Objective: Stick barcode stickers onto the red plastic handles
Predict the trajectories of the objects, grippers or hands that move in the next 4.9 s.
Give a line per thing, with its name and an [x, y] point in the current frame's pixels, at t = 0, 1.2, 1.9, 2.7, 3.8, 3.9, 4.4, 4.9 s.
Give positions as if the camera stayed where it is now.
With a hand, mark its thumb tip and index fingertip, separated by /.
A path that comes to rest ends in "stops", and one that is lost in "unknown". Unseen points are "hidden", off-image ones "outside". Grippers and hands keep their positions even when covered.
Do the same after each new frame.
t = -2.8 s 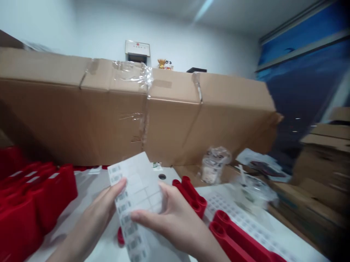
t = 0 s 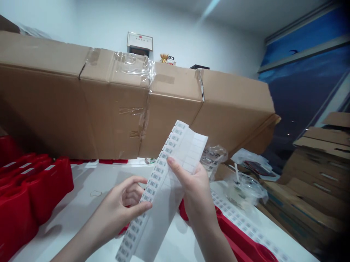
white barcode sticker sheet: [162, 193] [202, 179] [198, 192] [184, 207] [148, 197] [147, 197] [141, 203] [145, 198]
bunch of red plastic handles: hidden hidden [138, 226] [132, 234] [126, 200] [124, 199] [121, 202] [128, 195]
small barcode sticker: hidden hidden hidden hidden hidden hidden [111, 149] [112, 158]
left hand: [154, 197]/[148, 184] [157, 213]/[156, 196] [137, 234]/[141, 227] [142, 244]/[134, 243] [136, 184]/[135, 176] [124, 163]/[124, 161] [107, 151]/[107, 155] [110, 155]/[108, 160]
right hand: [170, 154]/[172, 145] [216, 143]/[222, 138] [187, 155]/[195, 143] [167, 167]/[170, 154] [139, 179]/[141, 174] [137, 180]/[141, 176] [132, 186]/[136, 178] [136, 181]/[143, 181]

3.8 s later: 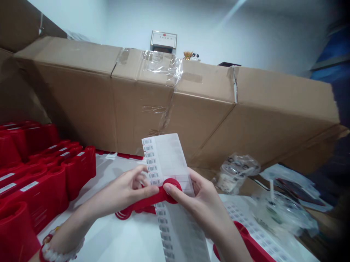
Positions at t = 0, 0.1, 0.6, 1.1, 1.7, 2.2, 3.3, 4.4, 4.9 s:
white barcode sticker sheet: [172, 200] [171, 200] [165, 204] [168, 200] [191, 192] [191, 194] [196, 190] [178, 189] [183, 200]
bunch of red plastic handles: [149, 198] [148, 196] [145, 199] [151, 193] [167, 176] [167, 177] [172, 168] [159, 177] [163, 177]
small barcode sticker: hidden hidden [137, 146] [140, 155] [164, 181] [163, 181] [169, 170] [161, 179] [188, 213]
left hand: [159, 184]/[157, 176] [150, 161]/[148, 159] [135, 147]/[134, 151] [138, 152]/[135, 156] [163, 177]/[159, 184] [161, 176]/[158, 183] [134, 163]/[106, 140] [145, 166]/[151, 173] [143, 163]/[153, 169]
right hand: [164, 179]/[165, 175] [163, 180]/[164, 176] [157, 185]/[159, 178] [160, 181]/[165, 182] [186, 165]/[188, 161] [185, 165]/[187, 163] [192, 159]/[193, 158] [180, 169]/[177, 163] [187, 167]/[180, 165]

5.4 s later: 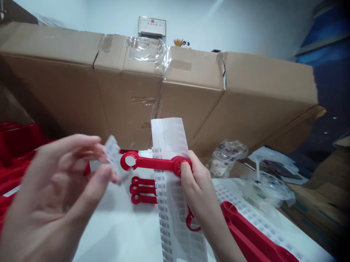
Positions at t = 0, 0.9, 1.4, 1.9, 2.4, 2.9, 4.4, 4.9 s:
white barcode sticker sheet: [175, 191] [167, 193] [166, 193] [165, 193] [165, 192] [164, 192] [174, 184] [176, 186]
bunch of red plastic handles: [157, 164] [155, 173] [154, 173] [153, 173] [153, 174] [155, 171] [160, 166] [167, 174]
small barcode sticker: hidden [147, 177] [144, 176] [144, 177] [144, 176] [146, 171] [158, 167] [176, 193]
right hand: [183, 159]/[179, 169] [176, 165]/[173, 176] [175, 166]/[172, 178] [174, 165]/[172, 178] [173, 165]/[171, 178] [173, 164]/[169, 176] [187, 155]/[177, 158] [185, 153]/[174, 153]

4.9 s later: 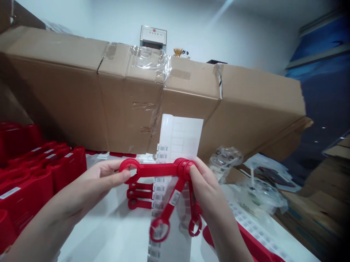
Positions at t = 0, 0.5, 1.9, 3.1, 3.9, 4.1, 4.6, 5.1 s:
white barcode sticker sheet: [175, 191] [168, 193] [165, 189] [169, 192] [162, 198] [158, 198] stops
bunch of red plastic handles: [167, 178] [163, 178] [161, 178] [164, 177] [157, 185] stops
small barcode sticker: [174, 197] [177, 200] [172, 205] hidden hidden hidden hidden hidden
small barcode sticker: hidden [124, 168] [148, 171] [158, 179] [153, 207] [151, 211] stops
left hand: [138, 167]/[146, 168] [127, 172]/[117, 157] [142, 166]/[116, 156] [128, 169]/[124, 155] [131, 174]/[117, 154] [129, 175]/[121, 157] [127, 176]/[127, 160] [128, 173]/[127, 162]
right hand: [184, 159]/[173, 158] [177, 160]/[169, 165] [176, 165]/[171, 175] [177, 159]/[168, 161] [169, 169]/[168, 180] [167, 171]/[162, 180] [167, 169]/[160, 180] [167, 170]/[161, 183]

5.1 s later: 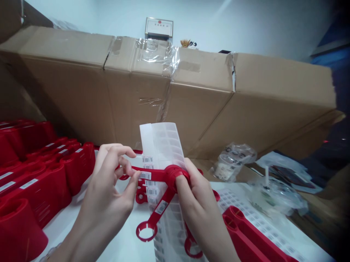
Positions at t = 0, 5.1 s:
white barcode sticker sheet: [167, 195] [183, 187]
bunch of red plastic handles: [165, 183] [182, 175]
right hand: [175, 167]/[170, 179] [193, 157]/[182, 156]

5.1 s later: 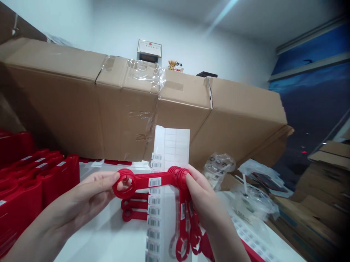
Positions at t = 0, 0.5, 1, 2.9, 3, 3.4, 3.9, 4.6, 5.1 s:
white barcode sticker sheet: [167, 198] [172, 202] [151, 205] [155, 206] [157, 206] [159, 205] [155, 205] [156, 203] [151, 199]
bunch of red plastic handles: [167, 186] [171, 191] [155, 199] [163, 200] [165, 197] [167, 200] [166, 203] [165, 199] [159, 195]
small barcode sticker: [155, 182] [166, 211] hidden hidden hidden hidden hidden hidden hidden
small barcode sticker: hidden hidden hidden [135, 183] [136, 184] [140, 192] [140, 192] [140, 183] [136, 180]
small barcode sticker: hidden hidden hidden [115, 151] [110, 149] [124, 250] [124, 246] [129, 214] hidden
right hand: [177, 167]/[167, 167] [177, 170]/[167, 168] [163, 181]/[152, 182] [163, 177]/[161, 187] [167, 176]/[163, 183] [167, 176]/[169, 187] [165, 178]/[160, 187] [166, 178]/[161, 186] [164, 176]/[155, 177]

